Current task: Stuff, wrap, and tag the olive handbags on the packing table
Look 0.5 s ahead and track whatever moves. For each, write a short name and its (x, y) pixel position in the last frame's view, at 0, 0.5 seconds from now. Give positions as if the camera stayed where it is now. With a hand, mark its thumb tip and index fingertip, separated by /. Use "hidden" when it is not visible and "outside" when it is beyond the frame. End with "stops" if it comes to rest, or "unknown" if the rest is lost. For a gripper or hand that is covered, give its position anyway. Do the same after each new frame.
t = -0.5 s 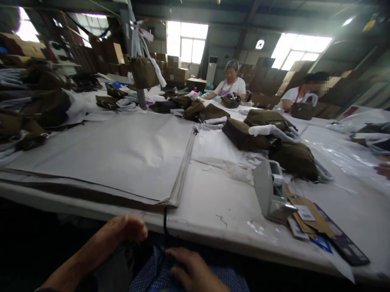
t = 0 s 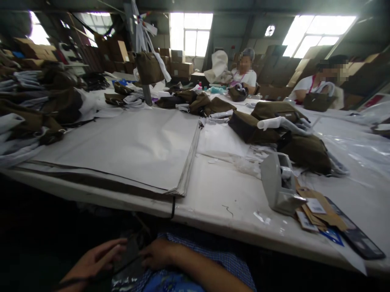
black cord: (131, 261) (175, 209)
left hand: (121, 241)/(129, 241) (162, 231)/(166, 226)
right hand: (141, 266)/(133, 261) (144, 279)/(136, 274)

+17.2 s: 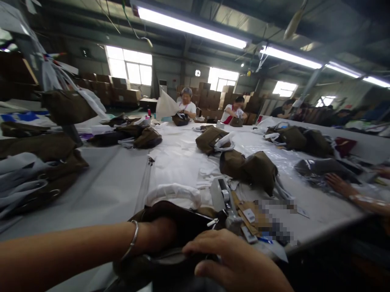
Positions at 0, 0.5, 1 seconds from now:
olive handbag with wrapped handles: (171, 251) (170, 251) (167, 243)
right hand: (195, 277)/(180, 255) (196, 284)/(185, 256) (198, 256)/(187, 253)

